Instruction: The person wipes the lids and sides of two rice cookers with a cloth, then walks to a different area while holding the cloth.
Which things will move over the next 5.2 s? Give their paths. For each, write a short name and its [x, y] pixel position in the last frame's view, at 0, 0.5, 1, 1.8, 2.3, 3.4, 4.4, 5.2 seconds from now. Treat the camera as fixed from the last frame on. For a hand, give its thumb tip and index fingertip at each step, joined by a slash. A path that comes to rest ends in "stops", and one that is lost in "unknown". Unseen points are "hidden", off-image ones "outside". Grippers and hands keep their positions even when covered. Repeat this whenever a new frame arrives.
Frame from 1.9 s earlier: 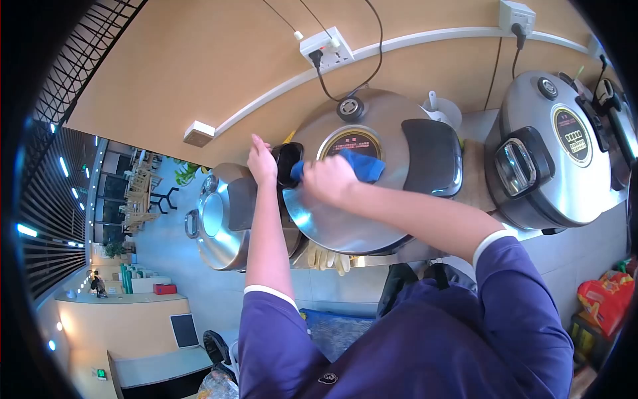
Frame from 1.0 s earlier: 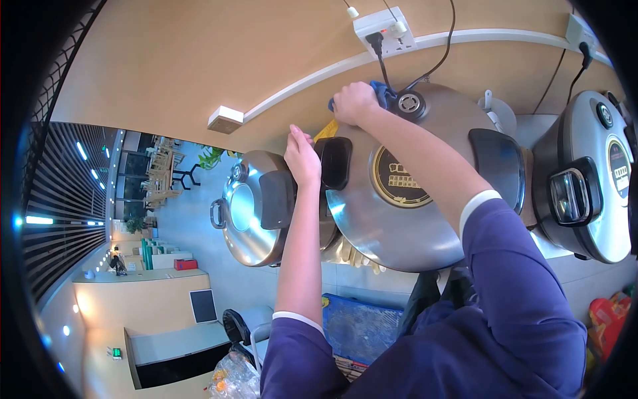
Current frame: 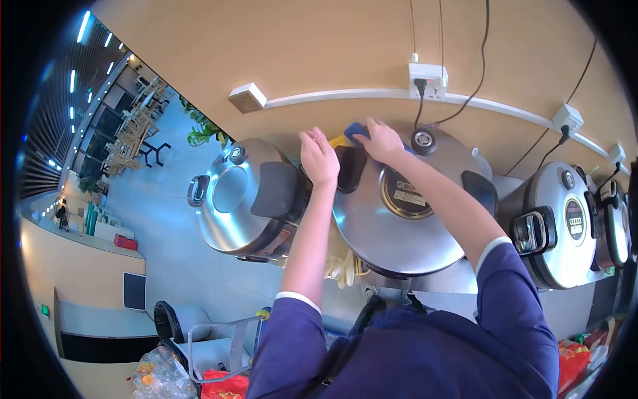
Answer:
blue cleaning cloth: [358, 133] [372, 161] [360, 185] [376, 229] [394, 225] [470, 227] [479, 219] [433, 227]
left hand: [318, 129]/[317, 137] [310, 136]/[304, 140] [308, 141]/[313, 146] [315, 133]/[322, 145] [341, 133]/[333, 143] [330, 132]/[328, 141] stops
right hand: [355, 132]/[366, 128] [325, 158]/[324, 151] [323, 205]/[325, 197] [349, 260]/[351, 250] [354, 258]/[362, 248] [468, 225]/[479, 225] [482, 217]/[488, 220] [389, 247]/[392, 241]

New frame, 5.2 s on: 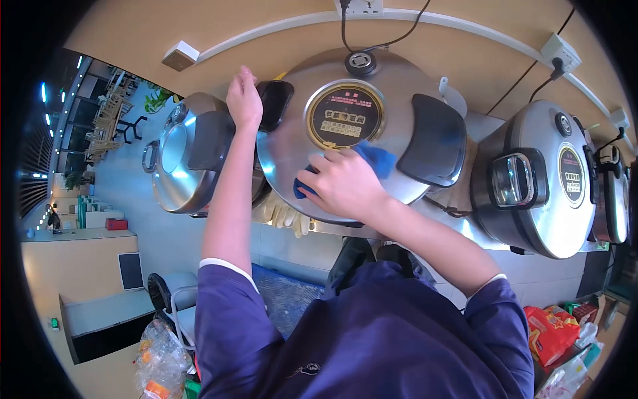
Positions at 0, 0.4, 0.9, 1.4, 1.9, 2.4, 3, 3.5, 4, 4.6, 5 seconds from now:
blue cleaning cloth: [368, 163] [341, 114] [318, 92] [314, 93] [321, 87] [315, 89] [320, 164] [408, 199] [407, 191] [349, 153] [417, 203]
left hand: [244, 68]/[253, 79] [233, 72]/[249, 81] [223, 77]/[246, 83] [226, 73]/[248, 81] [224, 77]/[248, 83] [226, 73]/[246, 83] [232, 70]/[250, 82] stops
right hand: [309, 189]/[314, 181] [276, 113]/[286, 105] [274, 94]/[275, 93] [273, 118]/[272, 113] [283, 113]/[282, 109] [272, 106]/[275, 104] [283, 203]/[286, 199] [363, 221]/[371, 215] [388, 205]/[396, 188] [300, 167]/[301, 158] [371, 219]/[377, 205]

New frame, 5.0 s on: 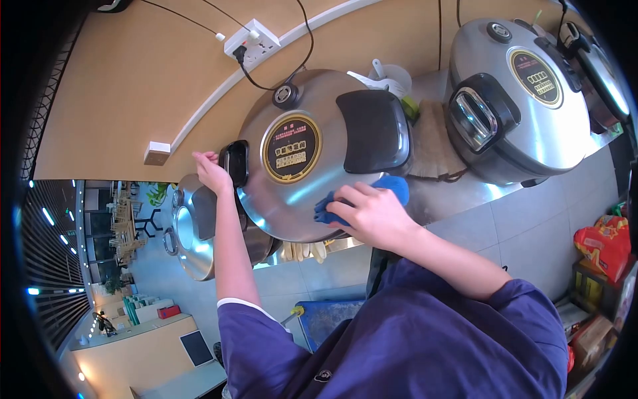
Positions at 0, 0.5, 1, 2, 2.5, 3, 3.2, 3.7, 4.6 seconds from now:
blue cleaning cloth: [374, 193] [363, 129] [381, 91] [391, 197] [390, 204] [385, 195] [376, 207] [389, 218] [361, 229]
right hand: [338, 225]/[335, 210] [356, 128]/[375, 115] [373, 71]/[388, 70] [381, 204]/[393, 196] [406, 190]/[397, 196] [362, 211]/[380, 199] [361, 229]/[357, 228] [381, 228]/[380, 219] [347, 244]/[340, 236]

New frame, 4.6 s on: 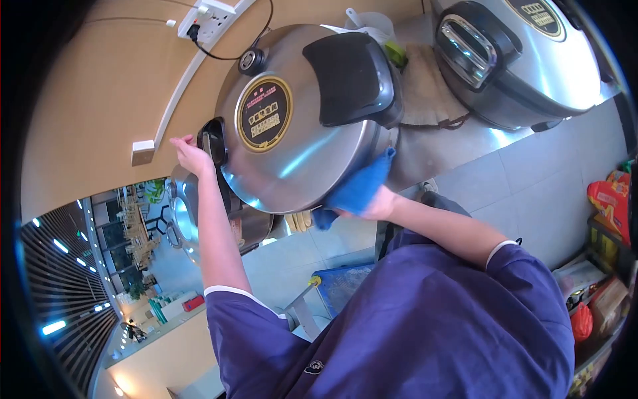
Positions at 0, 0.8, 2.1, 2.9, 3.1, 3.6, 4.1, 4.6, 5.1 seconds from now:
blue cleaning cloth: [356, 190] [409, 136] [304, 218] [299, 222] [301, 215] [296, 213] [313, 189] [292, 204] [282, 188]
left hand: [170, 140]/[191, 138] [171, 140]/[193, 137] [170, 147]/[187, 140] [287, 259]/[296, 246] [314, 241]/[315, 237] [297, 214]/[317, 209] [306, 191]/[311, 196] [289, 202]/[289, 209] [278, 196]/[283, 194]
right hand: [342, 208]/[333, 201] [420, 114]/[411, 116] [307, 220]/[307, 194] [318, 233]/[304, 231] [311, 232]/[302, 228] [306, 236]/[287, 216] [286, 202]/[263, 193] [272, 192]/[251, 179] [276, 197]/[258, 186]

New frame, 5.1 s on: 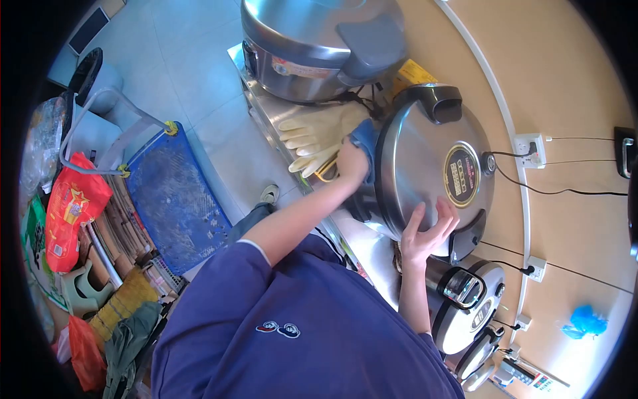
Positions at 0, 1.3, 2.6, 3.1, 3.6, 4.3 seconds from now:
blue cleaning cloth: [365, 145] [350, 156] [365, 127] [419, 109] [353, 136] [402, 114]
left hand: [359, 141]/[353, 140] [345, 155]/[342, 149] [357, 122]/[359, 126] [414, 106]/[412, 101] [347, 129]/[346, 135] [405, 103]/[408, 100]
right hand: [422, 207]/[440, 199] [426, 201]/[449, 194] [434, 223]/[430, 220] [437, 218]/[436, 215] [436, 205]/[443, 209] [434, 204]/[435, 210]

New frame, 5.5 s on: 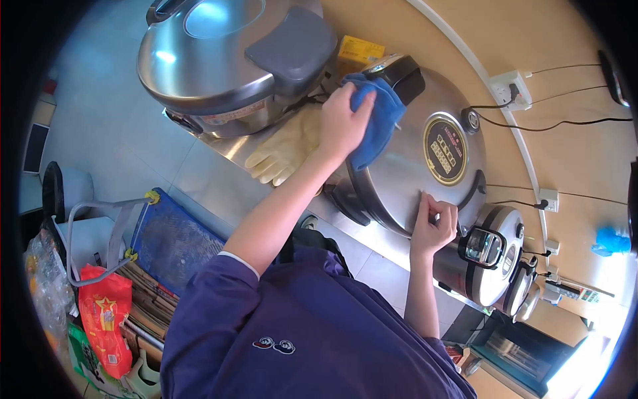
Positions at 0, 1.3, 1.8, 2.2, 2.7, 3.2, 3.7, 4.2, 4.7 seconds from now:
blue cleaning cloth: [376, 118] [446, 118] [440, 180] [457, 217] [469, 235] [471, 209] [428, 107] [426, 114] [207, 244]
left hand: [374, 95]/[364, 97] [455, 113]/[446, 99] [443, 183]/[433, 173] [423, 244]/[430, 229] [429, 156]/[435, 154] [413, 149]/[415, 145] [419, 144]/[407, 135] [373, 179]/[371, 162] [193, 224]/[210, 221]
right hand: [424, 196]/[429, 202] [449, 211]/[448, 219] [448, 216]/[450, 222] [438, 243]/[453, 217] [462, 241]/[473, 234] [465, 218]/[477, 203] [427, 112]/[438, 104] [426, 123]/[437, 108] [213, 227]/[208, 200]

